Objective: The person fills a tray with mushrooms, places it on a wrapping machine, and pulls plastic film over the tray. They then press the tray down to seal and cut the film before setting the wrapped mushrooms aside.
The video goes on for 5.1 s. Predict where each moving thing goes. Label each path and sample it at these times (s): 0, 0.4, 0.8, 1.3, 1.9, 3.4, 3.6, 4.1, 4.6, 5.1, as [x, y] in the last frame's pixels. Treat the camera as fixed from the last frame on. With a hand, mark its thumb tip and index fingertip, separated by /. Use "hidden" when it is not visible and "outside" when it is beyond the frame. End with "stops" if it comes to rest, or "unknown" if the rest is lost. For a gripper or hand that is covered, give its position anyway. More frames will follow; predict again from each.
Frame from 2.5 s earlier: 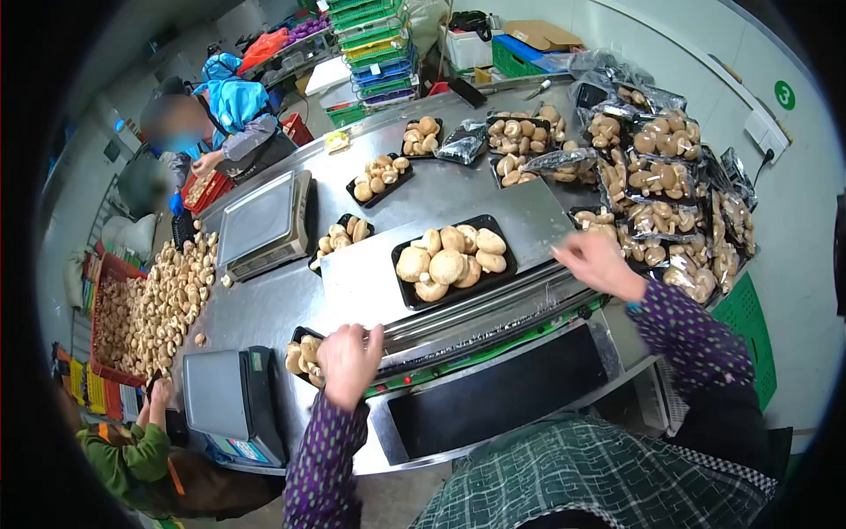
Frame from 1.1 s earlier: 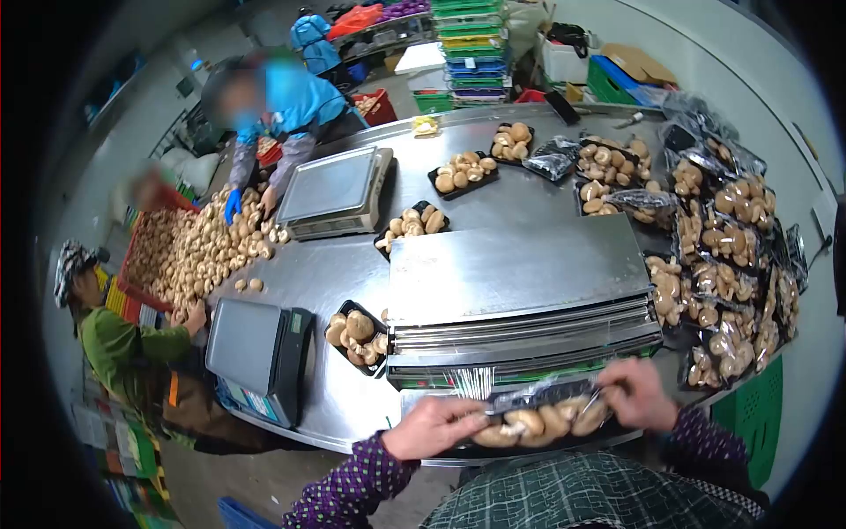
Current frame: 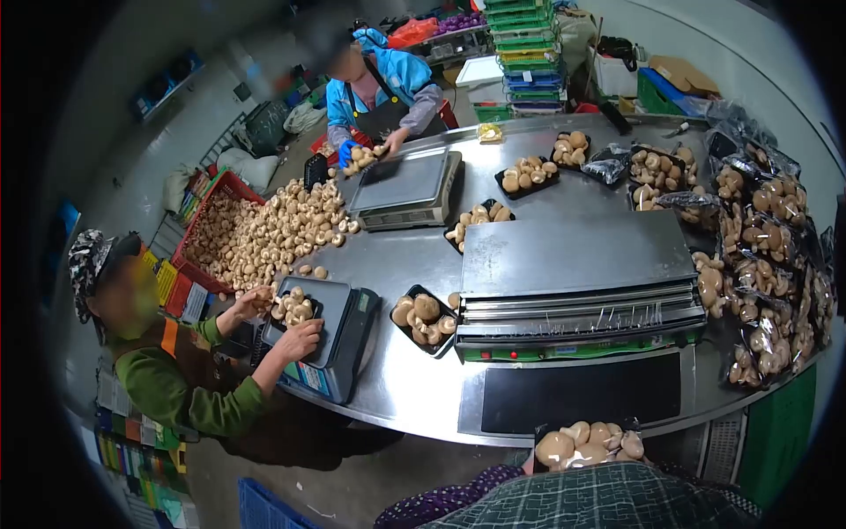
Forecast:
black tray of mushrooms: [588, 446] [592, 469] [661, 395] [734, 276] stops
black tray of mushrooms: [478, 224] [478, 224] [478, 224] [478, 224] [490, 195] [585, 253] [580, 257] [592, 394] [578, 374] [575, 449]
clear plastic wrap film: [582, 317] [582, 317] [582, 317] [582, 317] [582, 317] [577, 246] [571, 264] [586, 384] [560, 378] [564, 450]
left hand: [569, 449]/[569, 439] [589, 431]/[622, 448] [556, 376]/[581, 370] [449, 247]/[437, 245] [460, 217]/[450, 195] [537, 212]/[537, 217] [543, 227]/[540, 237] [540, 379]/[534, 394] [485, 380]/[490, 378] [464, 424]/[472, 437]
right hand: [599, 451]/[599, 452] [585, 474]/[573, 474] [710, 375]/[700, 363] [543, 176]/[545, 187] [507, 163]/[514, 172] [630, 199]/[626, 203] [610, 222]/[614, 222] [646, 355]/[648, 354] [646, 368]/[643, 375] [681, 402]/[678, 416]

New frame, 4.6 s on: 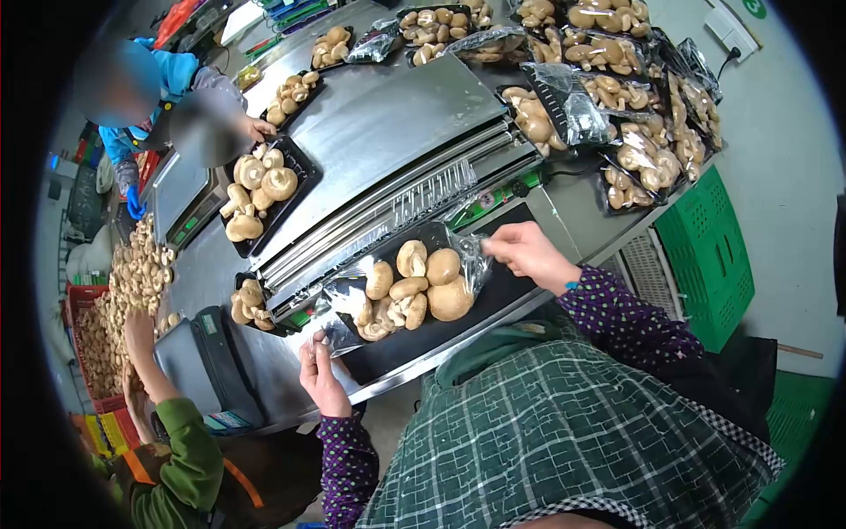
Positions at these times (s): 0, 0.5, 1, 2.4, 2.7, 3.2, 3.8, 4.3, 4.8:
black tray of mushrooms: [410, 288] [457, 367] [463, 381] hidden hidden hidden hidden hidden hidden
black tray of mushrooms: [264, 189] [264, 189] [264, 189] [264, 189] [264, 189] [262, 196] [186, 245] [179, 190] [176, 191]
clear plastic wrap film: [407, 291] [457, 361] [395, 226] stops
left hand: [320, 347]/[325, 341] [335, 399]/[351, 406] [450, 359]/[480, 338] [273, 263]/[268, 264] [266, 298]/[251, 298] [229, 243]/[236, 243] [174, 287]/[176, 281] [163, 223]/[166, 216] [145, 233]/[148, 233]
right hand: [487, 246]/[490, 254] [556, 267]/[559, 283] [485, 379]/[477, 392] [405, 171]/[406, 181] [420, 164]/[420, 175] [294, 164]/[302, 162] [200, 218]/[203, 213] [195, 171]/[199, 172] [193, 168]/[201, 159]

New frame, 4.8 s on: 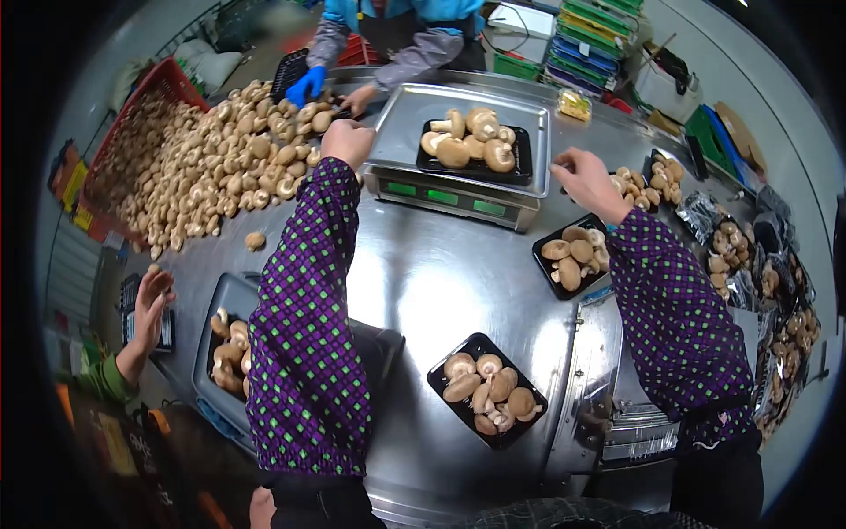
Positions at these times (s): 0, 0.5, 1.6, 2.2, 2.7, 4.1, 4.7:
black tray of mushrooms: [473, 145] [473, 145] [628, 232] [713, 361] [706, 347] [692, 358] [692, 358]
clear plastic wrap film: [647, 404] [647, 404] [647, 404] [647, 404] [647, 404] [661, 421] [679, 340]
left hand: [367, 132]/[365, 133] [341, 154]/[335, 154] [570, 257]/[563, 228] [716, 387]/[712, 335] [714, 392]/[725, 335] [668, 446]/[643, 453] [705, 324]/[695, 318]
right hand: [553, 168]/[560, 166] [545, 179]/[550, 181] [692, 276]/[693, 274] [756, 351]/[758, 325] [733, 373]/[749, 339] [729, 422]/[730, 423] [745, 329]/[738, 329]

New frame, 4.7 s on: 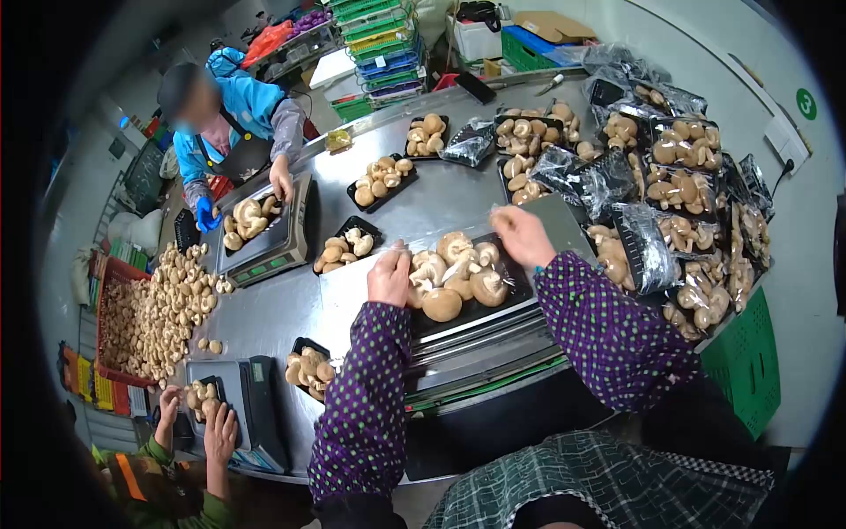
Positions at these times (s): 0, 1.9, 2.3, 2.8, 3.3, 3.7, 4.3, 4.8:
black tray of mushrooms: [457, 279] [525, 475] [543, 464] [754, 154] stops
black tray of mushrooms: [252, 220] [252, 220] [252, 220] [252, 220] [384, 273] [440, 298] stops
clear plastic wrap film: [456, 268] [497, 358] [497, 358] [497, 358] [497, 358] [497, 358] [429, 294] [436, 296]
left hand: [401, 252]/[403, 251] [467, 474]/[475, 454] [563, 452]/[596, 444] [346, 333]/[330, 316] [323, 296]/[321, 294] [360, 328]/[350, 319] [277, 296]/[301, 300] [368, 283]/[382, 292]
right hand: [495, 219]/[494, 223] [533, 462]/[530, 453] [612, 462]/[598, 442] [615, 221]/[592, 223] [399, 238]/[409, 228] [543, 285]/[554, 280] [539, 191]/[519, 195] [466, 243]/[476, 239]

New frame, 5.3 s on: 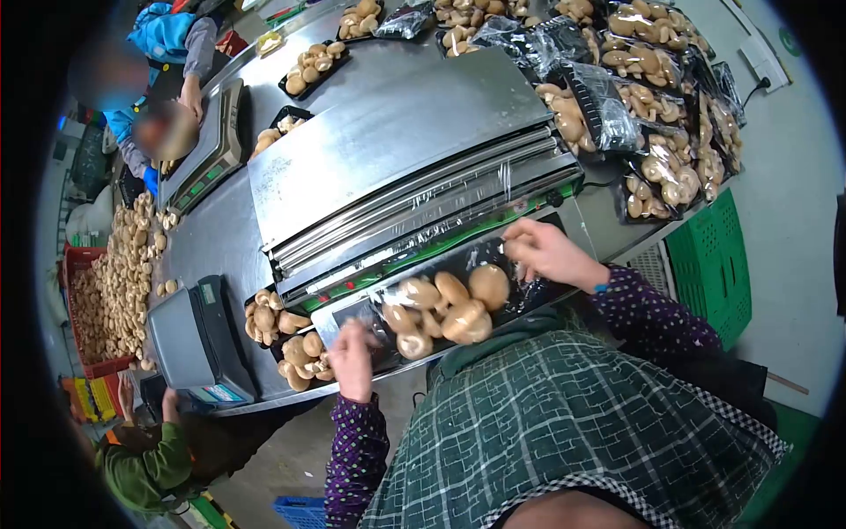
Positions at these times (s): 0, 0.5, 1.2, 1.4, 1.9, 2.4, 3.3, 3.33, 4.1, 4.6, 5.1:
black tray of mushrooms: [443, 307] [476, 357] [531, 355] [550, 294] hidden hidden hidden hidden hidden hidden hidden
black tray of mushrooms: [271, 319] [271, 319] [271, 319] [271, 319] [271, 319] [260, 324] [373, 139] [376, 140] [342, 108] [378, 149] [438, 299]
clear plastic wrap film: [439, 304] [474, 350] [427, 205] [427, 205] [427, 205] [427, 205] [427, 205] [427, 205] [388, 183] [381, 160] [434, 297]
left hand: [352, 319]/[370, 334] [373, 389]/[365, 401] [488, 307]/[521, 301] [488, 286]/[513, 276] [250, 355]/[247, 355] [250, 333]/[250, 320] [310, 178]/[316, 165] [312, 178]/[317, 166] [183, 215]/[211, 240] [304, 151]/[312, 160] [357, 325]/[366, 338]
right hand: [507, 249]/[509, 251] [578, 308]/[580, 315] [592, 291]/[566, 291] [595, 242]/[600, 240] [297, 341]/[298, 324] [265, 288]/[286, 273] [381, 79]/[402, 94] [387, 82]/[407, 95] [522, 45]/[522, 64] [401, 87]/[406, 85] [497, 248]/[498, 248]

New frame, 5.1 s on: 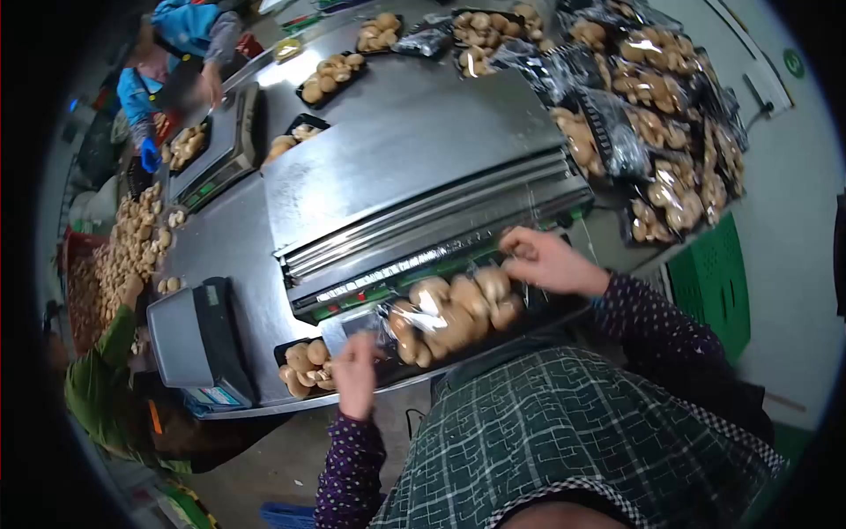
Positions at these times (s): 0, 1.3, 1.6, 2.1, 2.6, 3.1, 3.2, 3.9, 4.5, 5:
black tray of mushrooms: [449, 315] [485, 415] [474, 480] [496, 495] [565, 409] [590, 409] [606, 345] hidden hidden hidden
clear plastic wrap film: [443, 312] hidden hidden hidden [445, 206] stops
left hand: [367, 336]/[375, 350] [433, 470]/[406, 444] outside unknown
right hand: [511, 267]/[511, 267] [451, 431]/[450, 417] [453, 445]/[438, 425] [536, 476]/[507, 495] [681, 349]/[574, 390] [659, 412]/[606, 379] [609, 360]/[591, 331] [710, 151]/[673, 133] [342, 410]/[340, 398] [311, 106]/[323, 91]

